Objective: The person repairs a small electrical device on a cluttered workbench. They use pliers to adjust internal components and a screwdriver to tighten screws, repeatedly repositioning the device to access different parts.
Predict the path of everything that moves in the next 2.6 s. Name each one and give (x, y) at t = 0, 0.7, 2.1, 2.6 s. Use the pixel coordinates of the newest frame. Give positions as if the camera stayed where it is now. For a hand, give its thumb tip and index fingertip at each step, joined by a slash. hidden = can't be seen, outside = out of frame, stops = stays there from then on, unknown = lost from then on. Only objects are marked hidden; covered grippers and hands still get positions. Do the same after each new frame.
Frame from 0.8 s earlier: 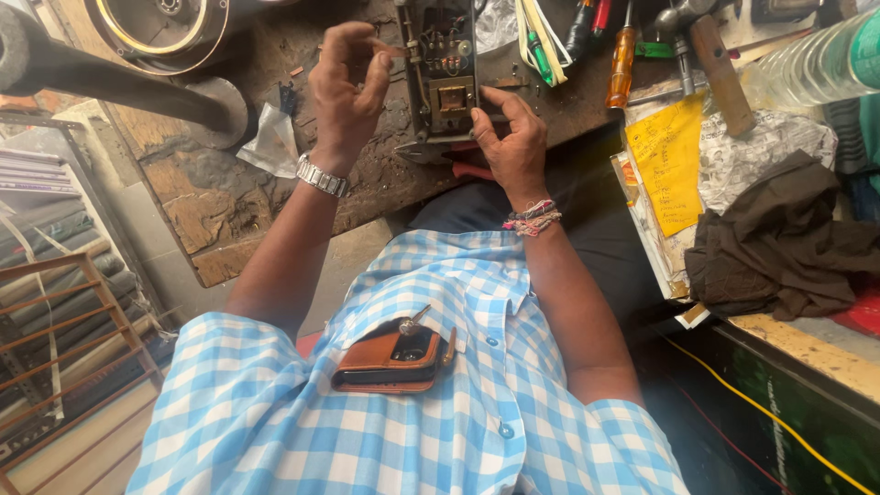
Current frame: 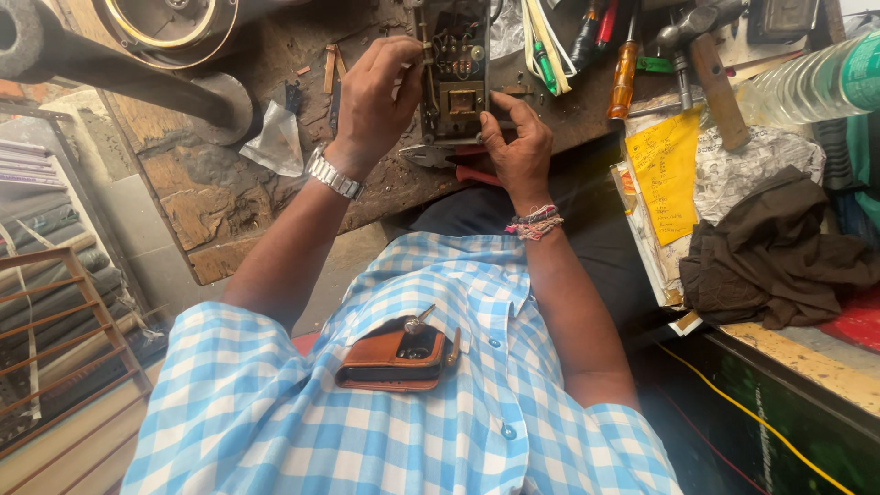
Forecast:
open metal electrical device: (452, 74) (452, 72) (438, 79) (431, 60)
red-handled pliers: (461, 162) (461, 162) (462, 168) (488, 198)
left hand: (418, 62)/(417, 50) (414, 63)/(414, 50) (412, 106)/(406, 77) (393, 46)/(409, 30)
right hand: (482, 112)/(492, 95) (480, 112)/(490, 95) (481, 196)/(485, 164) (505, 226)/(510, 228)

